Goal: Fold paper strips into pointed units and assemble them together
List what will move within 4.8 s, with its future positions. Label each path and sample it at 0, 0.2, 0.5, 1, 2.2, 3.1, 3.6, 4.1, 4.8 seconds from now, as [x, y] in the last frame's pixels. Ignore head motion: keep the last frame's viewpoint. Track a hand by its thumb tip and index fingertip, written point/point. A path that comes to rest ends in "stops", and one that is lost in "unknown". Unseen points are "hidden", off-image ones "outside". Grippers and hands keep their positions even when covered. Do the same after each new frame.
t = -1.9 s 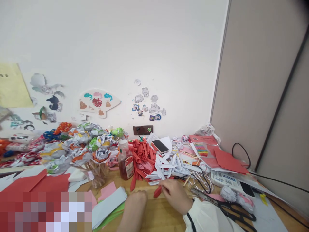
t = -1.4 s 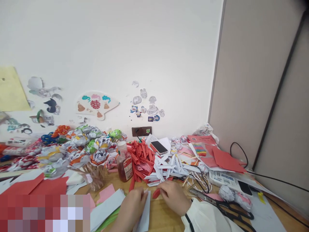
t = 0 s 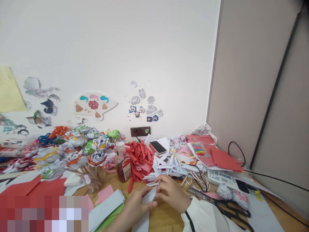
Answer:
white paper strip folded into a pointed unit: [150, 196] [151, 195] [152, 195] [153, 196] [155, 195] [156, 187] [155, 185] [156, 196] [155, 198]
left hand: [157, 202]/[158, 194] [156, 200]/[158, 194] [157, 192]/[155, 196] [158, 191]/[156, 197] [159, 206]/[157, 201] [155, 193]/[150, 197] [151, 184]/[147, 191] [153, 186]/[148, 195] [153, 186]/[148, 195]
right hand: [157, 196]/[157, 196] [157, 193]/[157, 190] [155, 191]/[157, 182] [155, 189]/[157, 184] [162, 185]/[161, 179] [164, 176]/[166, 173] [160, 186]/[159, 181] [153, 194]/[158, 196] [151, 196]/[155, 198]

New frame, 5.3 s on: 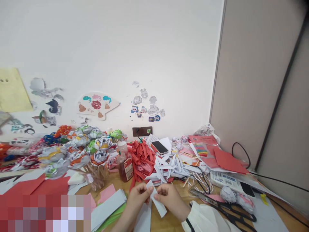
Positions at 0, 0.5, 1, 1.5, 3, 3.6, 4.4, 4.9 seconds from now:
white paper strip folded into a pointed unit: [156, 198] [159, 203] [158, 204] [158, 207] [156, 184] [155, 193] [152, 188] [154, 188]
left hand: [153, 185]/[149, 195] [154, 184]/[151, 197] [155, 186]/[150, 197] [156, 186]/[150, 198] [152, 190]/[143, 198] [157, 198]/[159, 203] [154, 188]/[156, 193] [156, 192]/[158, 198]
right hand: [153, 195]/[155, 197] [151, 201]/[150, 205] [150, 202]/[150, 207] [150, 201]/[149, 205] [165, 177]/[164, 175] [162, 185]/[158, 176] [156, 200]/[156, 203] [158, 199]/[157, 195]

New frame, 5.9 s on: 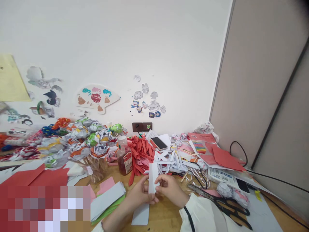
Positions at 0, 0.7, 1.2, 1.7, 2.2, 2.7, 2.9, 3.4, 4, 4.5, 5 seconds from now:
left hand: [158, 196]/[155, 177] [152, 193]/[157, 191] [156, 188]/[153, 190] [157, 184]/[152, 182] [155, 184]/[152, 178] [158, 184]/[152, 180] [156, 184]/[153, 180] [153, 192]/[156, 188] [157, 186]/[153, 186] [155, 185]/[154, 180] [156, 183]/[153, 181]

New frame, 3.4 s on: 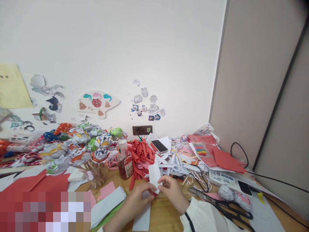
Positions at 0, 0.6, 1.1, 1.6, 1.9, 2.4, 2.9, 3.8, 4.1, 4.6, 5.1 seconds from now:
left hand: [153, 197]/[157, 192] [157, 190]/[153, 191] [156, 189]/[155, 184] [157, 188]/[154, 185] [156, 187]/[154, 184] [156, 186]/[153, 184] [155, 186]/[153, 182] [154, 187]/[153, 180] [155, 188]/[153, 180] [155, 186]/[152, 177] [156, 187]/[153, 179]
right hand: [159, 188]/[158, 184] [158, 190]/[156, 185] [158, 190]/[156, 185] [157, 189]/[156, 185] [156, 188]/[157, 185] [153, 192]/[154, 182] [156, 188]/[156, 186] [154, 191]/[154, 183] [153, 193]/[155, 182] [154, 192]/[155, 181] [157, 185]/[156, 178]

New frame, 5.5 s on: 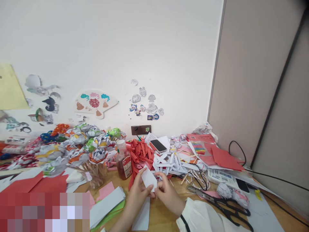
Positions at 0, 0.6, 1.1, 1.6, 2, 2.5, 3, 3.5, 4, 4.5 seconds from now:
white paper strip folded into a pointed unit: [149, 179] [155, 184] [152, 179] [153, 179] [154, 179] [154, 180] [155, 180] [153, 182] [154, 178] [154, 177]
left hand: [154, 184]/[147, 168] [151, 186]/[149, 189] [153, 184]/[149, 185] [153, 185]/[150, 186] [159, 192]/[153, 186] [158, 194]/[153, 186] [147, 196]/[155, 190] [155, 200]/[155, 199] [156, 191]/[154, 191] [156, 186]/[152, 189]
right hand: [154, 189]/[154, 176] [166, 174]/[163, 167] [156, 190]/[151, 192] [156, 188]/[154, 187] [158, 189]/[155, 186] [158, 190]/[155, 185] [159, 190]/[156, 181] [158, 192]/[155, 182] [157, 190]/[155, 181] [157, 188]/[157, 188]

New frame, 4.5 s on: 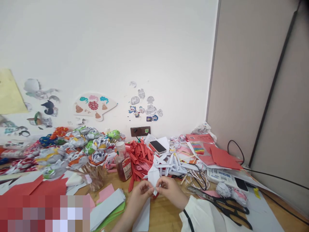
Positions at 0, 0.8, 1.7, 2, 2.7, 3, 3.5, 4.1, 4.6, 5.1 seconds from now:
white paper strip folded into a pointed unit: [154, 178] [154, 180] [152, 181] [150, 180] [152, 180] [154, 182] [154, 185] [154, 185] [155, 189] [156, 192]
left hand: [156, 187]/[152, 191] [156, 188]/[152, 187] [155, 186]/[151, 184] [153, 186]/[150, 185] [154, 186]/[149, 179] [147, 179]/[142, 171] [149, 181]/[145, 185] [148, 182]/[147, 182] [150, 183]/[147, 186] [153, 187]/[151, 187]
right hand: [157, 189]/[156, 189] [156, 191]/[156, 187] [154, 195]/[153, 181] [153, 191]/[154, 178] [154, 191]/[156, 175] [161, 193]/[157, 183] [160, 183]/[161, 181] [160, 180]/[160, 180] [161, 182]/[160, 183] [159, 187]/[158, 188]

